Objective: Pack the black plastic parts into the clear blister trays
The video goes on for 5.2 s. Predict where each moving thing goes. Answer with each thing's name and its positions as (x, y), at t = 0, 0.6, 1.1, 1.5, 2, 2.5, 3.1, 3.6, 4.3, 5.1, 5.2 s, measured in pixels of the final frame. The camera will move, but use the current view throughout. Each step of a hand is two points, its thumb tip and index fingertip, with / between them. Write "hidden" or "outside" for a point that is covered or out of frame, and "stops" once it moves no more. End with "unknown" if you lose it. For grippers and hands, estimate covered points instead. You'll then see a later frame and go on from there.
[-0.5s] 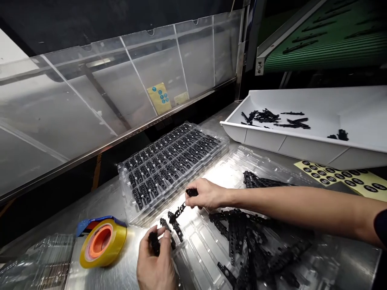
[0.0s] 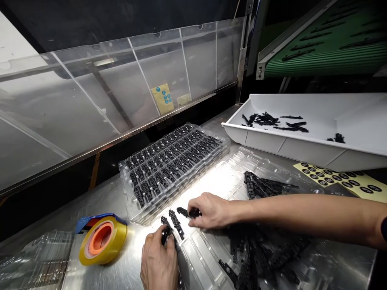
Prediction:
black plastic part: (166, 234) (176, 220) (188, 206) (186, 208) (182, 210) stops
small bunch of black plastic parts: (192, 213) (199, 200) (217, 191) (202, 190) (194, 182) (195, 196) (203, 189) (211, 182) (204, 193) (211, 193) (211, 193)
left hand: (168, 234)/(165, 226) (176, 224)/(172, 218) (186, 201)/(183, 205) (190, 203)/(186, 199) (192, 210)/(186, 203) (187, 223)/(182, 216) (199, 201)/(199, 208) (191, 202)/(191, 205) (196, 208)/(190, 196) (216, 219)/(216, 216) (217, 214)/(217, 216)
right hand: (191, 226)/(190, 217) (196, 212)/(190, 201) (213, 197)/(206, 194) (199, 191)/(193, 189) (196, 193)/(188, 189) (195, 203)/(187, 199) (208, 177)/(207, 184) (204, 179)/(204, 180) (204, 197)/(199, 194) (235, 213)/(230, 204) (237, 211)/(237, 208)

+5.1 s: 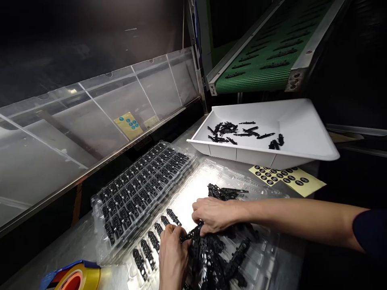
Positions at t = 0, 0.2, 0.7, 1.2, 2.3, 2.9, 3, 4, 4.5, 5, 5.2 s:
black plastic part: hidden hidden (190, 256) (173, 226) (181, 210) stops
black plastic part: (195, 231) (193, 230) (191, 207) (197, 216) (200, 202) (186, 204) (186, 199) stops
black plastic part: hidden hidden hidden hidden hidden (185, 238) (180, 230) (188, 189) (190, 192) stops
black plastic part: hidden hidden hidden hidden hidden (206, 222) (207, 222) (196, 181) (195, 189) stops
left hand: (185, 241)/(186, 237) (184, 236)/(186, 238) (195, 251)/(189, 246) (167, 242)/(163, 234) (173, 209)/(175, 207) (172, 243)/(178, 246) (173, 244)/(176, 243) (186, 203)/(187, 204) (193, 200)/(194, 204) (202, 196)/(199, 196) (213, 198)/(212, 198)
right hand: (200, 232)/(197, 222) (198, 231)/(200, 227) (200, 204)/(201, 204) (201, 208)/(201, 210) (198, 193)/(192, 197) (188, 209)/(185, 207) (195, 216)/(190, 213) (197, 180)/(197, 184) (201, 194)/(200, 195) unknown

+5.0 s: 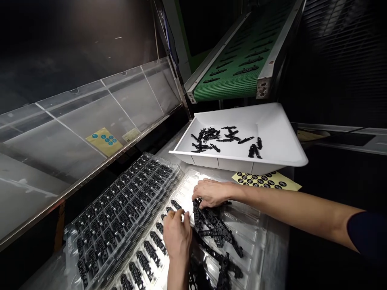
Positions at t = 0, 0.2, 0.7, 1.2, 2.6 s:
black plastic part: hidden (199, 206) (185, 195) (179, 209) (179, 209)
black plastic part: hidden (195, 215) (187, 242) (174, 226) (188, 232)
left hand: (187, 214)/(185, 213) (198, 214)/(197, 215) (192, 241)/(189, 235) (178, 225)/(176, 216) (188, 239)/(189, 236)

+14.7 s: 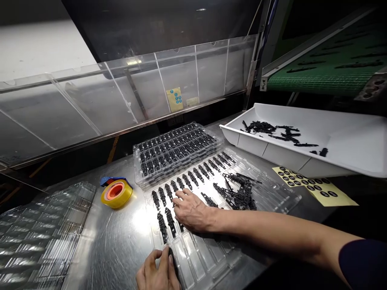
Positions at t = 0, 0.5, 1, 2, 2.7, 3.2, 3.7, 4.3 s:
black plastic part: (179, 219) (188, 210) (188, 210) (188, 210) hidden hidden hidden hidden
black plastic part: hidden (200, 227) (202, 208) (207, 196) (212, 197) (190, 201) hidden hidden
black plastic part: hidden hidden hidden hidden hidden (228, 181) (235, 176) (236, 176)
right hand: (176, 217)/(179, 213) (194, 224)/(193, 212) (206, 207)/(200, 205) (206, 201)/(212, 202) (216, 196)/(218, 198) (236, 178)/(238, 183) (240, 169)/(236, 174) (235, 170)/(231, 170)

